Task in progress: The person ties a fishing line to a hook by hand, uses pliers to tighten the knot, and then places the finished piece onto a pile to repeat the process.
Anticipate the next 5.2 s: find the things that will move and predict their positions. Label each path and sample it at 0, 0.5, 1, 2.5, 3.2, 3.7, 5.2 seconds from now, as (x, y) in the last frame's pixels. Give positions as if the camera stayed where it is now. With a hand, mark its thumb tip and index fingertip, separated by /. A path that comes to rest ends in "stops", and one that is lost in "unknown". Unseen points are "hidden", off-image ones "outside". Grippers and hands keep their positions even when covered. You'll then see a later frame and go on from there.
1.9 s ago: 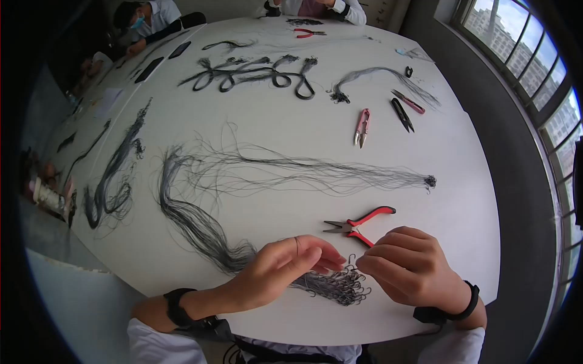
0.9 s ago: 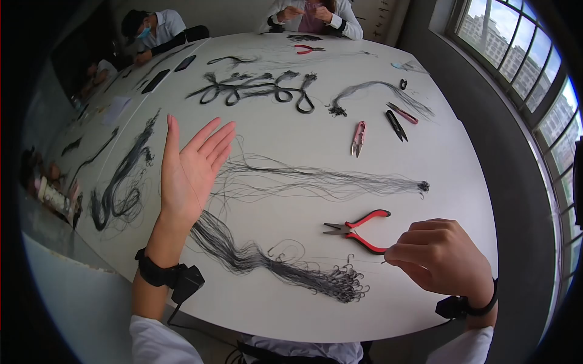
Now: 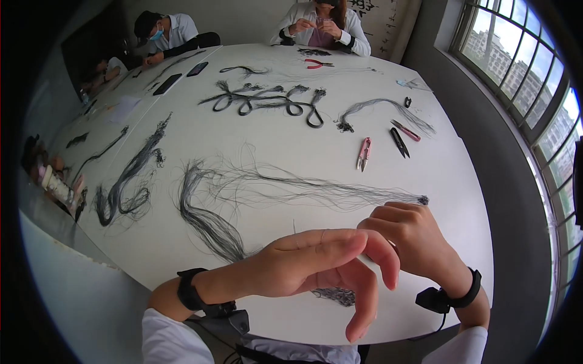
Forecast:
fishing hook with thin line: (337, 289) (319, 325) (374, 269) (314, 277) (338, 235) (357, 199) (342, 217)
left hand: (367, 239)/(387, 296) (310, 165)/(347, 164) (353, 262)/(357, 317) (329, 218)/(361, 225) (302, 224)/(368, 240) (364, 298)/(386, 352) (341, 334)/(365, 360)
right hand: (373, 236)/(369, 233) (346, 324)/(333, 319) (380, 260)/(384, 258) (340, 287)/(329, 277) (348, 236)/(343, 235) (374, 201)/(369, 203) (362, 216)/(358, 219)

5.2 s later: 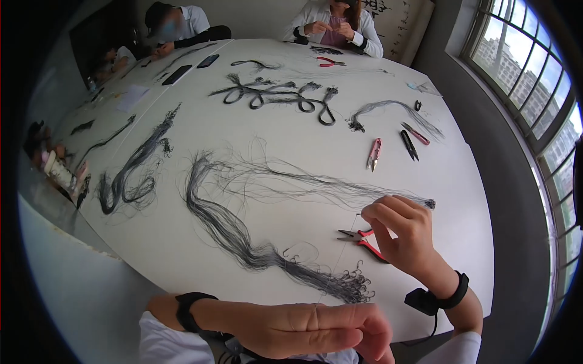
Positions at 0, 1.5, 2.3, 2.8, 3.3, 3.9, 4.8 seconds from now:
fishing hook with thin line: (359, 215) (344, 288) (332, 235) (331, 235) (332, 241) stops
left hand: (359, 331)/(378, 358) (340, 299)/(333, 323) (330, 243)/(325, 268) (328, 239)/(324, 260) (329, 245)/(327, 266) (328, 248)/(319, 269) (330, 248)/(329, 263)
right hand: (375, 216)/(371, 218) (362, 289)/(353, 283) (371, 243)/(375, 221) (360, 254)/(373, 241) (354, 258)/(373, 247) (353, 260)/(377, 251) (354, 256)/(360, 240)

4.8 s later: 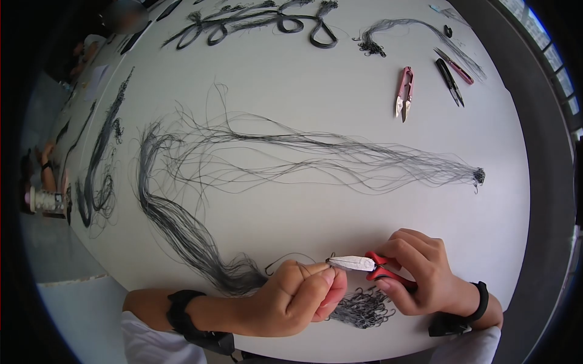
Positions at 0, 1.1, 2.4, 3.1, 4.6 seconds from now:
red-handled needle-nose pliers: (375, 266) (374, 260) (377, 237) stops
fishing hook with thin line: (329, 262) (329, 257) (355, 313) (368, 302) (366, 300)
left hand: (332, 282)/(328, 308) (329, 270)/(325, 300) (343, 325)/(327, 346) (351, 309)/(357, 303) (343, 299)/(356, 301)
right hand: (370, 285)/(382, 259) (370, 269)/(385, 244) (372, 305)/(371, 283) (384, 307)/(381, 308) (377, 303)/(366, 314)

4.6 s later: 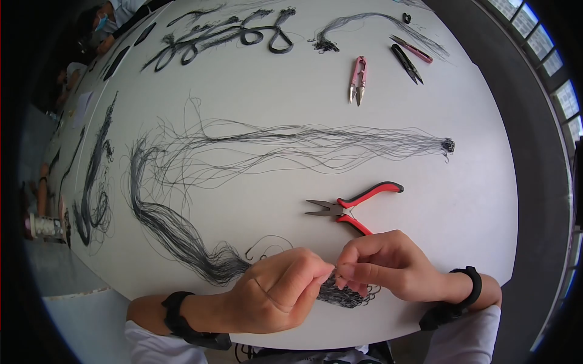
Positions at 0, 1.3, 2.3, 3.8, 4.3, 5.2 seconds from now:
fishing hook with thin line: (335, 268) (444, 147) hidden hidden hidden hidden
fishing hook with thin line: hidden hidden hidden (334, 292) (234, 236) outside
left hand: (314, 271)/(324, 268) (166, 118)/(181, 112) (293, 211)/(308, 223) (320, 263)/(344, 270) (290, 362)/outside (220, 187)/(295, 222)
right hand: (347, 271)/(339, 283) (447, 146)/(442, 152) (359, 264)/(354, 261) (355, 301)/(339, 294) (277, 274)/(315, 264) unknown

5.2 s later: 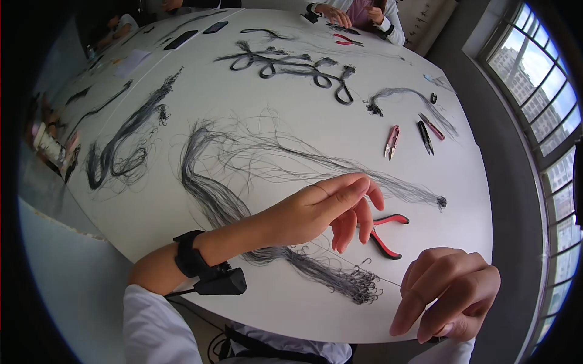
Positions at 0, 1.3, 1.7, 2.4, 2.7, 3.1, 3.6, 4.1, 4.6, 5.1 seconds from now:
fishing hook with thin line: (399, 287) (373, 211) (303, 288) (395, 241) (469, 246) (446, 153) (417, 207) (388, 249) (364, 277) (360, 284)
left hand: (358, 171)/(376, 204) (342, 164)/(386, 330) (273, 99)/(352, 130) (374, 196)/(382, 239) (387, 239)/(357, 312) (384, 228)/(363, 361) (281, 128)/(455, 237) (366, 226)/(332, 295) (362, 267)/(357, 322) (353, 294)/(343, 321)
right hand: (433, 336)/(418, 337) (370, 211)/(367, 225) (319, 288)/(314, 283) (411, 245)/(417, 231) (491, 218)/(482, 228) (449, 158)/(446, 163) (361, 223)/(363, 224) (356, 278)/(362, 273) (369, 288)/(375, 283) (375, 283)/(374, 288)

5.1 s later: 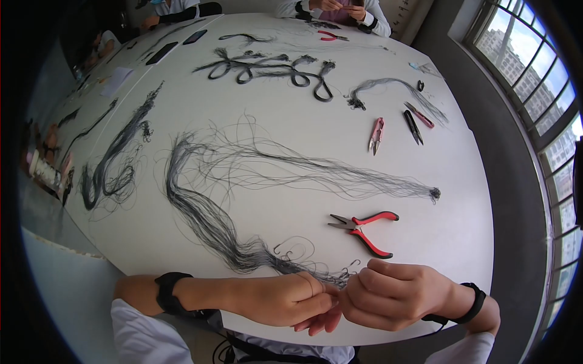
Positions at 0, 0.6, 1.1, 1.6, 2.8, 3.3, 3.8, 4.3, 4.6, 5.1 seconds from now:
fishing hook with thin line: (341, 290) (343, 284) (347, 283) (344, 281) (336, 286) (334, 278) (339, 272) (340, 273) (340, 269) (323, 239)
left hand: (334, 301)/(326, 328) (337, 295)/(321, 321) (337, 287)/(328, 319) (331, 285)/(339, 315) (336, 289)/(343, 329) (334, 286)/(326, 319) (327, 273)/(334, 306) (332, 280)/(334, 308) (330, 271)/(332, 299) (314, 241)/(321, 268)
right hand: (357, 289)/(355, 295) (358, 286)/(357, 282) (363, 286)/(359, 281) (364, 286)/(354, 280) (355, 286)/(348, 284) (356, 284)/(344, 275) (359, 276)/(349, 274) (359, 279)/(347, 268) (357, 271)/(346, 257) (365, 241)/(378, 221)

